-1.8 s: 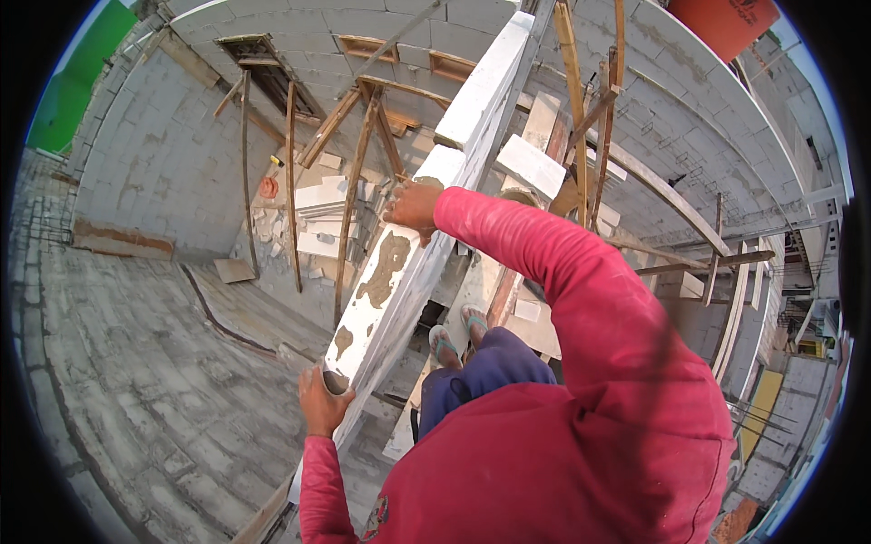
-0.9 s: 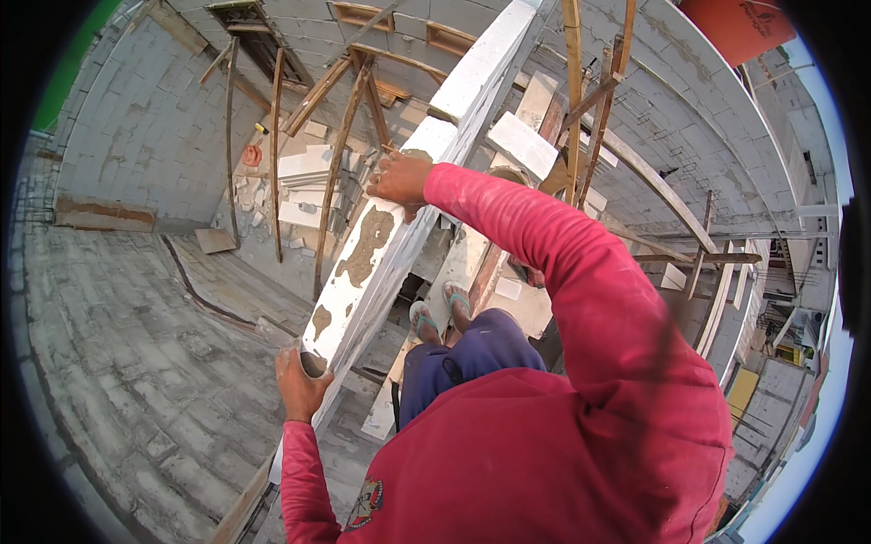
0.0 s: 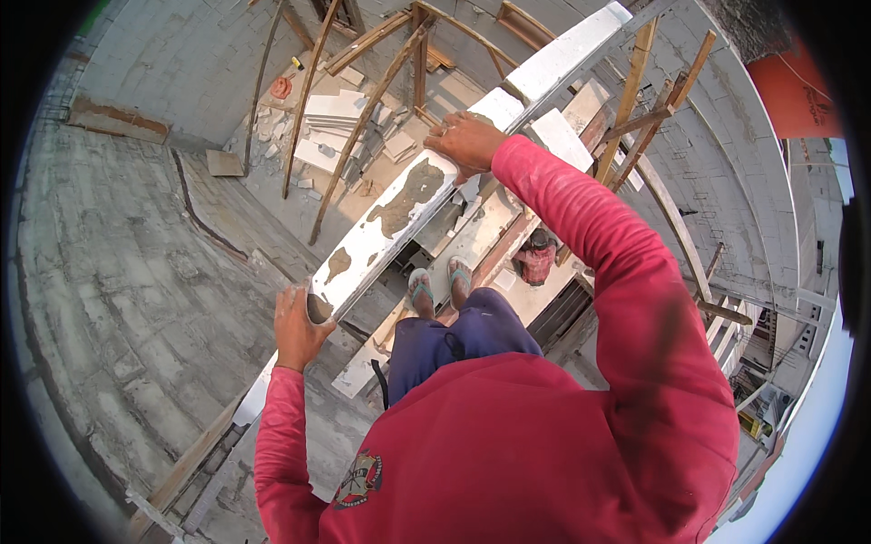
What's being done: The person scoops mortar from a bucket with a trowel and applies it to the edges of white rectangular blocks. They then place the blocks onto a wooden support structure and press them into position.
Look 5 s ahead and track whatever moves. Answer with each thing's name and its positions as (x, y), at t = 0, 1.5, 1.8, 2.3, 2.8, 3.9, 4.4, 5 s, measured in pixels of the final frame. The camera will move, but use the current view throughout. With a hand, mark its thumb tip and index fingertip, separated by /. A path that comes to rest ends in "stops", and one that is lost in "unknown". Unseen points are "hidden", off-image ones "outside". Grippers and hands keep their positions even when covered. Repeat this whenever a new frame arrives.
left hand: (329, 322)/(305, 281) (338, 323)/(314, 278) (335, 317)/(311, 272) (335, 313)/(302, 279) (353, 315)/(322, 298) (354, 301)/(337, 285) stops
right hand: (461, 180)/(428, 144) (468, 177)/(434, 141) (470, 173)/(435, 137) (469, 171)/(436, 134) (439, 167)/(440, 129) (463, 150)/(442, 132) (464, 151)/(441, 133) (469, 146)/(444, 131)

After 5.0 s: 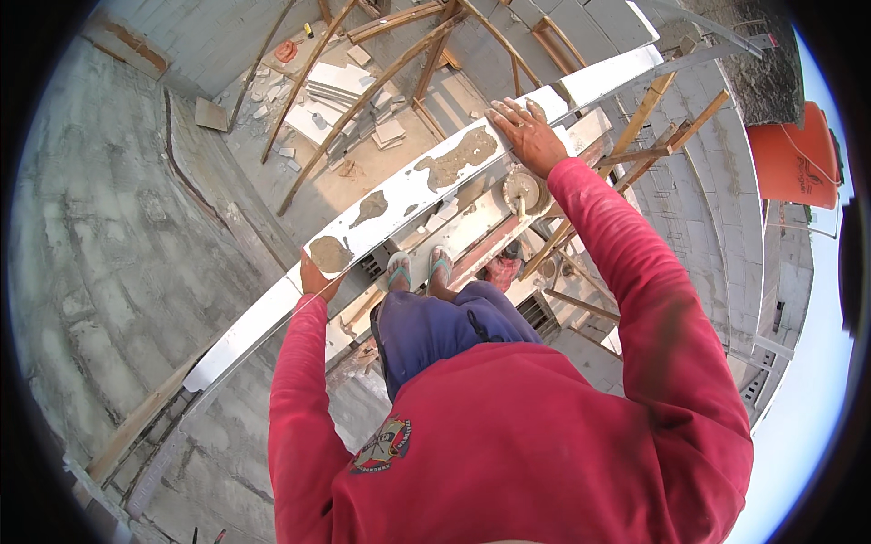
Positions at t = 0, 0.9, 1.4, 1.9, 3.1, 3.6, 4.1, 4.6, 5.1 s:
thin white guide string: (327, 286) (327, 286) (327, 286) (327, 286) (327, 286) (273, 284) (256, 290) (284, 255) (293, 247)
left hand: (349, 266)/(337, 246) (347, 268)/(311, 253) (186, 422)/(186, 433) (181, 416)/(180, 418) (192, 423)/(192, 419) stops
right hand: (511, 131)/(490, 111) (524, 128)/(495, 102) (512, 138)/(489, 106) (497, 159)/(474, 111) (418, 212)/(401, 165) (196, 376)/(199, 372) (180, 406)/(186, 400) (187, 393)/(182, 392) (179, 394)/(182, 390)

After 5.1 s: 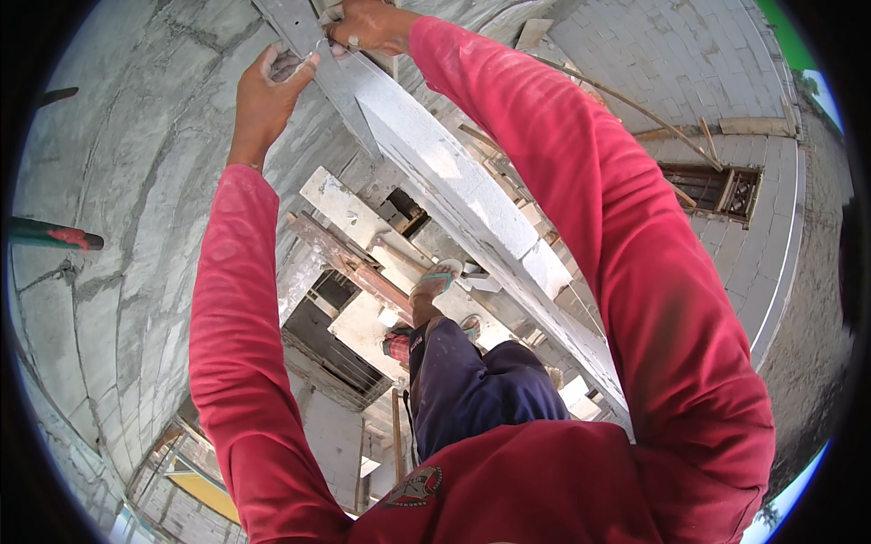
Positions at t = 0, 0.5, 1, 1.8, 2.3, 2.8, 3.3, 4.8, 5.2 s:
thin white guide string: (524, 211) (539, 207) (574, 250) hidden hidden hidden hidden hidden hidden
left hand: (318, 59)/(300, 50) (306, 57)/(282, 51) (297, 51)/(282, 43) (492, 207)/(499, 175) (573, 281)/(581, 253) (586, 288)/(593, 257) (573, 299)/(599, 271) (632, 354)/(630, 331) (635, 358)/(633, 335)
right hand: (327, 31)/(328, 35) (447, 57)/(438, 53) (717, 352)/(712, 342) (623, 385)/(616, 376) (587, 403)/(587, 394) (526, 400)/(526, 394) (529, 416)/(530, 410) (637, 399)/(623, 391) (635, 397)/(619, 392)

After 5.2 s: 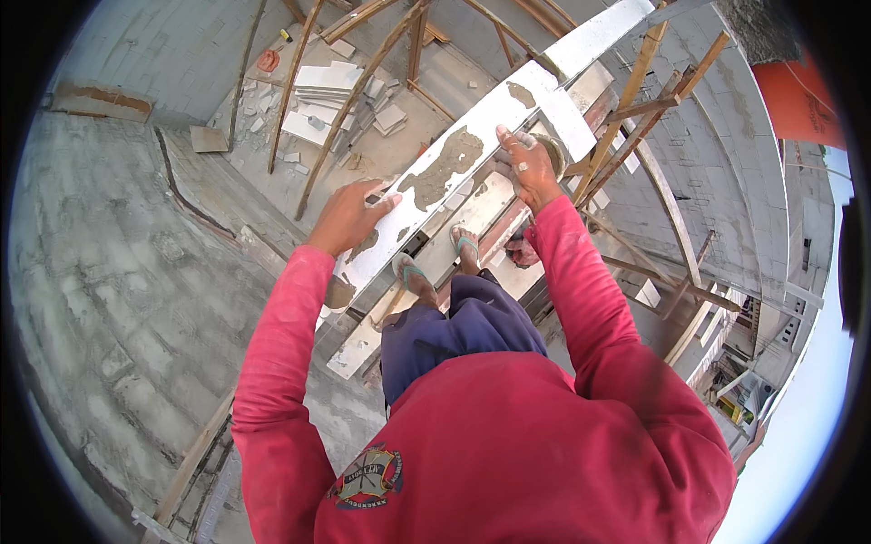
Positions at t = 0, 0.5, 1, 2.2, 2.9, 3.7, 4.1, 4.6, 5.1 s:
left hand: (397, 199)/(380, 184) (401, 199)/(383, 181) (397, 202)/(381, 180) (395, 204)/(379, 185) (388, 200)/(383, 179) (368, 273)/(341, 215) (347, 268)/(324, 212) (402, 276)/(349, 250) (447, 368)/(442, 375)
right hand: (499, 129)/(504, 135) (501, 128)/(504, 132) (500, 131)/(504, 131) (481, 73)/(483, 99) (509, 236)/(509, 234) (475, 222)/(475, 215) (481, 246)/(479, 242) (483, 250)/(481, 238) (421, 305)/(423, 300)

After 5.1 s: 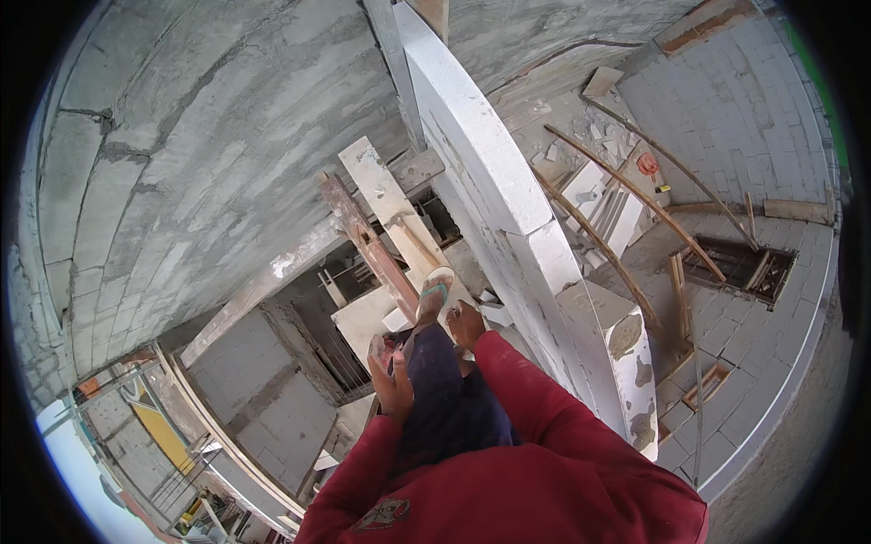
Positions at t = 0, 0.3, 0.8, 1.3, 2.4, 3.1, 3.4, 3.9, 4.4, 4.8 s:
claw hammer with wooden handle: (414, 235) (410, 235) (404, 240) (395, 278) (348, 194) (385, 211) (369, 269) (728, 239) (614, 143) (593, 145)
left hand: (397, 356)/(379, 338) (409, 372)/(397, 366) (410, 370)/(399, 366) (396, 289)/(394, 260) (359, 329)/(347, 320) (422, 350)/(403, 342) (396, 319)/(368, 305) (576, 374)/(569, 318) (547, 306)/(557, 282) (550, 307)/(556, 284)
right hand: (448, 311)/(450, 312) (419, 263)/(425, 253) (406, 264)/(409, 253) (418, 343)/(438, 308) (346, 180)/(365, 159) (383, 214)/(391, 201) (367, 264)/(388, 235) (705, 280)/(690, 252) (639, 191)/(647, 175) (618, 195)/(623, 162)

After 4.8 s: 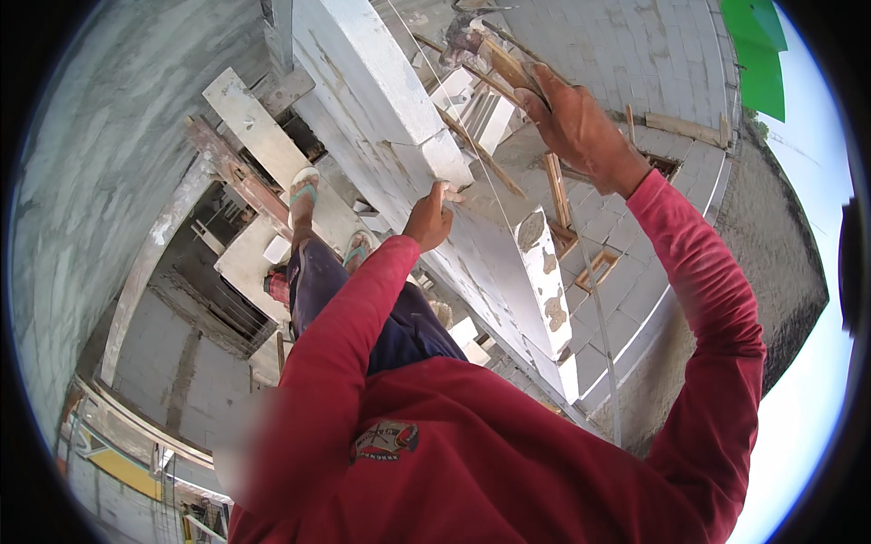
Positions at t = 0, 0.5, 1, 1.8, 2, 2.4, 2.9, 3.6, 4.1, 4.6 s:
claw hammer with wooden handle: (501, 63) (499, 112) (513, 185) (514, 173) (504, 147) (518, 186) (537, 151) (504, 364) (463, 363) (477, 379)
left hand: (445, 209)/(449, 188) (445, 210)/(449, 187) (444, 212)/(449, 189) (442, 217)/(446, 194) (443, 216)/(446, 192) (440, 219)/(445, 195) (438, 217)/(446, 191) (519, 302)/(552, 295) (525, 287)/(564, 278) (525, 302)/(563, 288)
right hand: (524, 108)/(528, 79) (525, 157)/(531, 146) (529, 194)/(523, 170) (534, 189)/(534, 170) (536, 171)/(536, 153) (534, 204)/(535, 188) (560, 188)/(566, 170) (491, 370)/(504, 365) (461, 368)/(456, 364) (475, 380)/(468, 377)

